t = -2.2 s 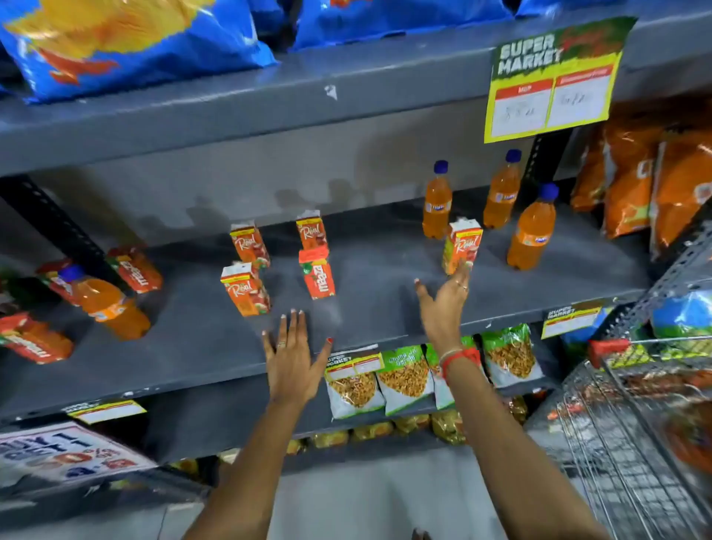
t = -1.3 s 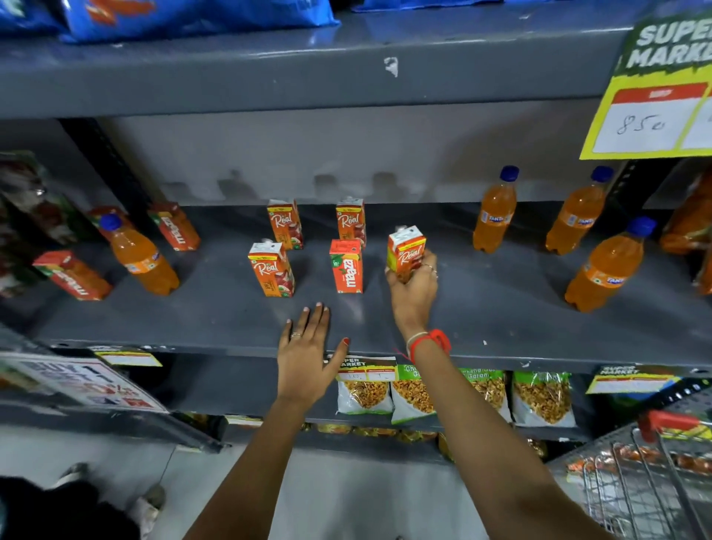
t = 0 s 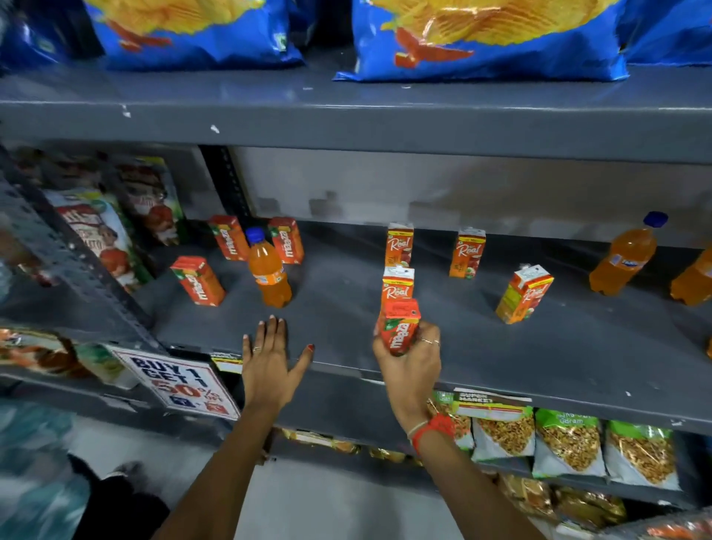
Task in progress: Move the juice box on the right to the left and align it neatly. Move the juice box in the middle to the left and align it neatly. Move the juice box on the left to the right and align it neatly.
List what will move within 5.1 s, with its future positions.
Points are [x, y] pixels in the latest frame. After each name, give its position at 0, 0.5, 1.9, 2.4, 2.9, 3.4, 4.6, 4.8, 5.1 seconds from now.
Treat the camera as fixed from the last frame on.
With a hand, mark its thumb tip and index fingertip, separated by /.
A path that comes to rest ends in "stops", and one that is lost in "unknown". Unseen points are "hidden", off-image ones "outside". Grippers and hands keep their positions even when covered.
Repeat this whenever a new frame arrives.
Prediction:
Real juice box: [524, 294] [524, 294] [524, 294] [524, 294] [524, 294] [522, 289] [470, 295] stops
red Maaza juice box: [399, 325] [322, 267] [321, 270] [321, 270] [321, 270] [321, 270] [321, 270] [321, 270] [325, 263]
orange soda bottle with blue cap: [268, 271] [268, 271] [472, 320] [651, 303] [675, 304] [668, 313] stops
left hand: [310, 346]/[279, 319] [278, 342]/[249, 319] [386, 368]/[362, 335] [448, 368]/[416, 349] [452, 369]/[419, 349] [448, 371]/[419, 346] [297, 343]/[274, 319] [265, 340]/[244, 315] [257, 342]/[241, 315]
right hand: [376, 332]/[408, 328] [305, 279]/[329, 269] [442, 323]/[485, 310] [625, 307]/[675, 300] [645, 311]/outside [493, 309]/[526, 287] [400, 315]/[437, 291] [314, 307]/[330, 276] [300, 296]/[340, 256]

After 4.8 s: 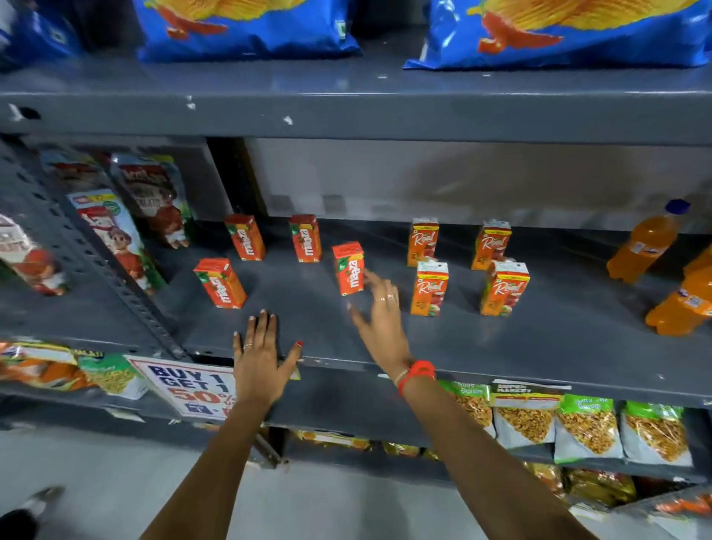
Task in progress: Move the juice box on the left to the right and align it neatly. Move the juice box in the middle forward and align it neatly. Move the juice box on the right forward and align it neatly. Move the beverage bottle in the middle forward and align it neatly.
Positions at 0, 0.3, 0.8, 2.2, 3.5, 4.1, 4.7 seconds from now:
red Maaza juice box: [349, 268] [353, 260] [348, 266] [295, 286] [286, 285] stops
left hand: [300, 342]/[272, 317] [293, 344]/[268, 317] [291, 341]/[271, 321] [256, 287]/[289, 285] [461, 299]/[463, 288] [477, 284]/[487, 281] [591, 311]/[604, 311]
right hand: [350, 305]/[363, 273] [330, 295]/[365, 253] [334, 293]/[357, 251] [301, 327]/[307, 283] [507, 314]/[527, 291] [518, 321]/[517, 285] [705, 335]/outside

